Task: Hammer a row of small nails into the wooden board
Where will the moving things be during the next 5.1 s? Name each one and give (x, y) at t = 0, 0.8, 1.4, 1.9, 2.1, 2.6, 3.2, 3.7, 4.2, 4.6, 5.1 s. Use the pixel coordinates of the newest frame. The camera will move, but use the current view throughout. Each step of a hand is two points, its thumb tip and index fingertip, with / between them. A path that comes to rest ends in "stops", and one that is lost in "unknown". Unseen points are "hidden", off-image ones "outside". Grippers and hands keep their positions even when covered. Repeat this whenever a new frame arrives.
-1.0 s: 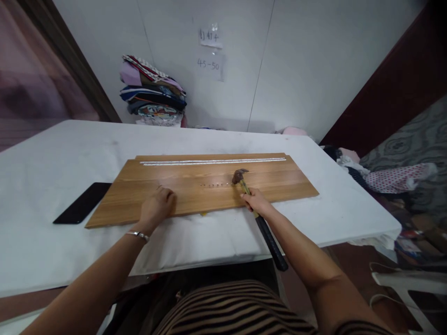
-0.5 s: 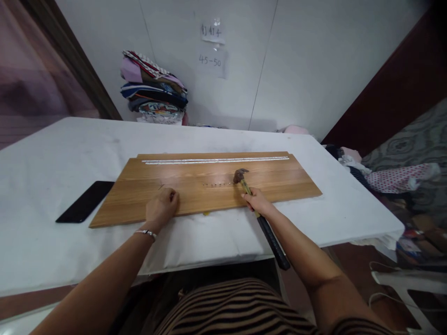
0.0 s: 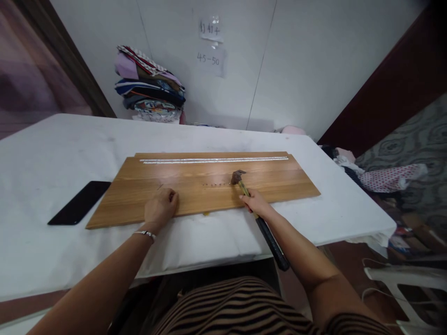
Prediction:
left hand: (176, 194)/(175, 197) (176, 194)/(176, 197) (176, 195)/(176, 198) (176, 194)/(176, 197) (176, 195)/(176, 198) (176, 194)/(176, 197) (176, 195)/(177, 198) (176, 196)/(177, 199) (168, 192)/(170, 191) (160, 187)/(160, 190) (163, 192)/(163, 195)

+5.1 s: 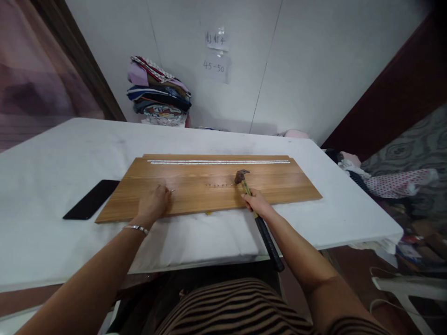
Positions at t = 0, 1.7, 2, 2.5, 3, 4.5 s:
small metal nail: (171, 191) (235, 182) (235, 183) (237, 183) (239, 180) (236, 184)
left hand: (169, 191)/(168, 195) (232, 183)/(235, 182) (231, 183)/(234, 184) (234, 184)/(234, 186) (237, 182)/(239, 181) (210, 195)/(207, 201)
right hand: (242, 195)/(246, 198) (253, 191)/(255, 192) (251, 191)/(255, 191) (252, 192)/(255, 191) stops

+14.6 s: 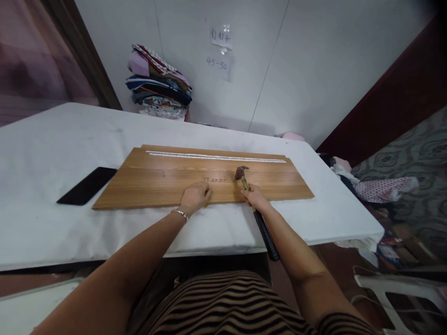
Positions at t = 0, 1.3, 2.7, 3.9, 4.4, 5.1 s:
left hand: (211, 190)/(207, 194) (213, 203)/(215, 197) (216, 202)/(216, 189) stops

